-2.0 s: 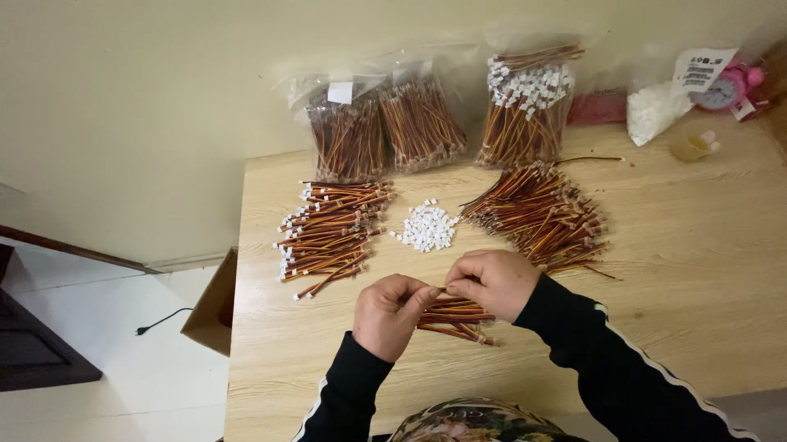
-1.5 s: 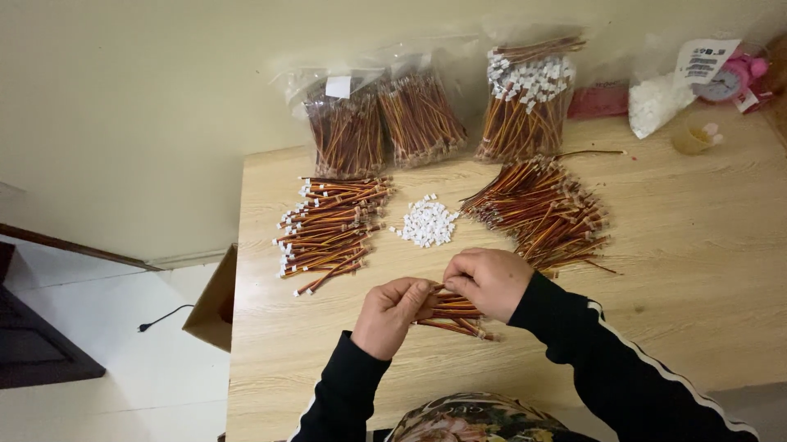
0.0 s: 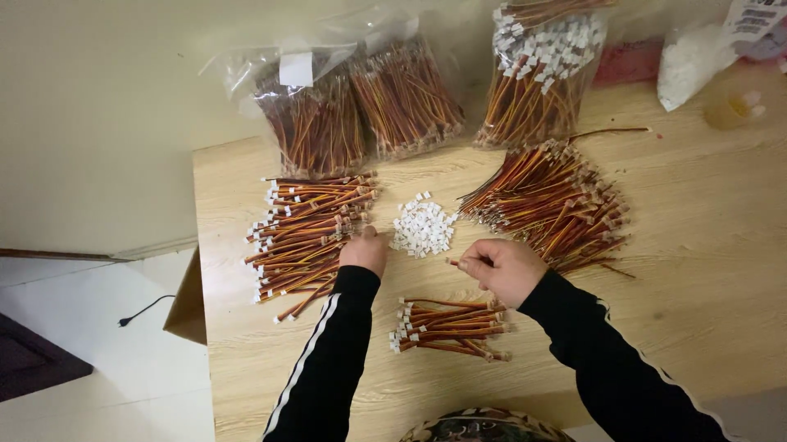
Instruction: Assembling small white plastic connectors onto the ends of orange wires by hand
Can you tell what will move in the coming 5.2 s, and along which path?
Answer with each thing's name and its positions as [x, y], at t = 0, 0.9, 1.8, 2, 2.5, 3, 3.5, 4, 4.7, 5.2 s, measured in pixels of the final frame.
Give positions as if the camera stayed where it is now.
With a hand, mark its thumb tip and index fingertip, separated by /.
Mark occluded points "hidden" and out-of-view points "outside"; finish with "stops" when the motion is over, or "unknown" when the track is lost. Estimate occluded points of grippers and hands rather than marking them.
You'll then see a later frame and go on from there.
orange wire: [482, 262] [476, 366] [481, 377] [477, 375] [476, 366] [477, 367] [477, 361] stops
left hand: [380, 245]/[380, 245] [413, 333]/[412, 323] [431, 360]/[427, 338] [428, 362]/[430, 332] [435, 369]/[438, 343] [435, 370]/[438, 346] [440, 371]/[439, 348] stops
right hand: [466, 265]/[467, 270] [475, 367]/[483, 375] [473, 379]/[485, 386] [468, 379]/[482, 387] [468, 373]/[482, 380] [468, 373]/[480, 378] [470, 360]/[481, 362] [469, 356]/[479, 361] [465, 359]/[481, 363] [463, 358]/[474, 361]

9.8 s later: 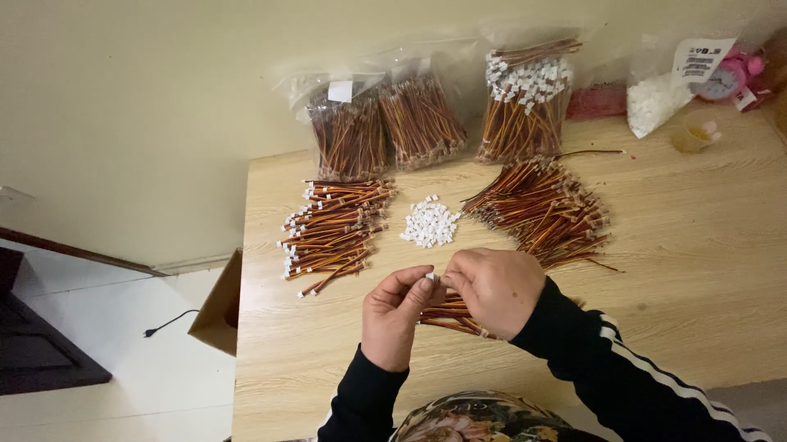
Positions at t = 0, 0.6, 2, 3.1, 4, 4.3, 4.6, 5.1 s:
orange wire: [457, 279] [457, 282] [441, 296] [439, 300] [440, 273] [447, 267] [448, 282] [457, 282]
small white plastic connector: [430, 276] [432, 279] [412, 295] [415, 293] [422, 271] [417, 274] [414, 277] [409, 280]
left hand: [429, 284]/[430, 272] [432, 287]/[433, 275] [408, 303]/[408, 290] [409, 300]/[414, 285] [414, 271]/[419, 266] [423, 270]/[426, 267] [419, 282]/[425, 284] [401, 303]/[397, 289]
right hand: [446, 275]/[458, 282] [445, 276]/[454, 284] [434, 303]/[439, 306] [420, 313]/[432, 313] [425, 271]/[431, 276] [433, 262]/[438, 271] [468, 272]/[455, 260] [544, 204]/[583, 202]

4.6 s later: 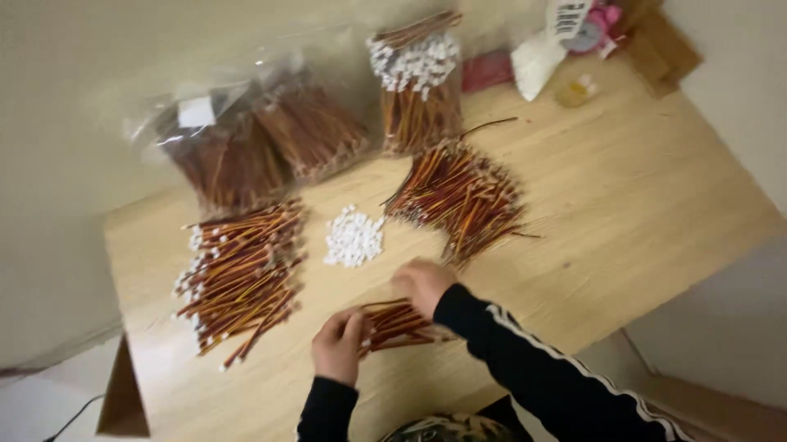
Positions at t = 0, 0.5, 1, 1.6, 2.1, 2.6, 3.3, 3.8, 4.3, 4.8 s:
orange wire: hidden hidden [494, 173] [408, 308] [417, 307] [385, 331] [380, 320] stops
left hand: [360, 315]/[368, 314] [347, 337]/[338, 322] [373, 307]/[367, 285] [389, 329]/[398, 322] [366, 345]/[374, 356] [360, 344]/[366, 343] [365, 327]/[366, 321] [361, 324]/[367, 326] [350, 327]/[358, 329] [363, 326]/[372, 331]
right hand: [410, 290]/[393, 280] [463, 187]/[498, 176] [506, 181]/[501, 166] [405, 305]/[402, 273] [464, 274]/[460, 278] [386, 323]/[388, 309] [373, 326]/[373, 327] [378, 320]/[380, 324] [379, 327]/[379, 330] [385, 332]/[389, 340]

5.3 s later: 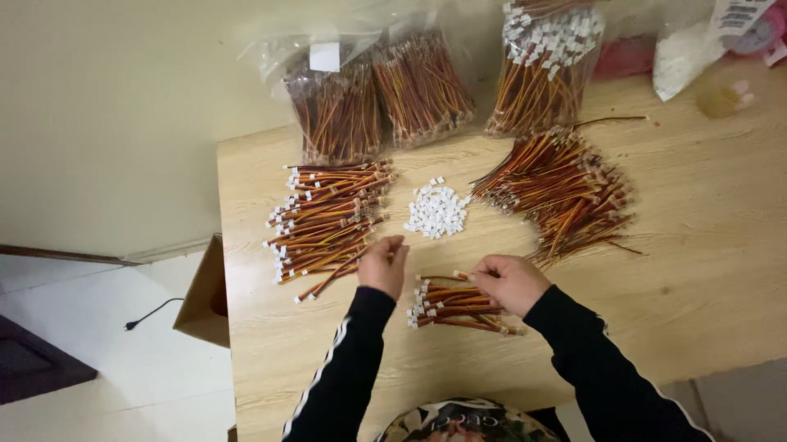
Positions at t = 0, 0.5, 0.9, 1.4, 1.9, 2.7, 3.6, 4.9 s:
orange wire: [477, 276] [487, 265] [487, 266] [477, 306] [482, 323] stops
small white plastic connector: [407, 226] [411, 224] [419, 243] [436, 288] [442, 309] stops
left hand: [409, 250]/[404, 243] [412, 235]/[408, 230] [415, 243]/[416, 230] [428, 290]/[432, 280] [435, 310]/[450, 290] stops
right hand: [474, 278]/[476, 288] [482, 264]/[484, 272] [487, 267]/[489, 273] [476, 307]/[478, 316] [480, 324]/[481, 333] [482, 321]/[488, 327] [470, 327]/[485, 335] [476, 326]/[489, 333]

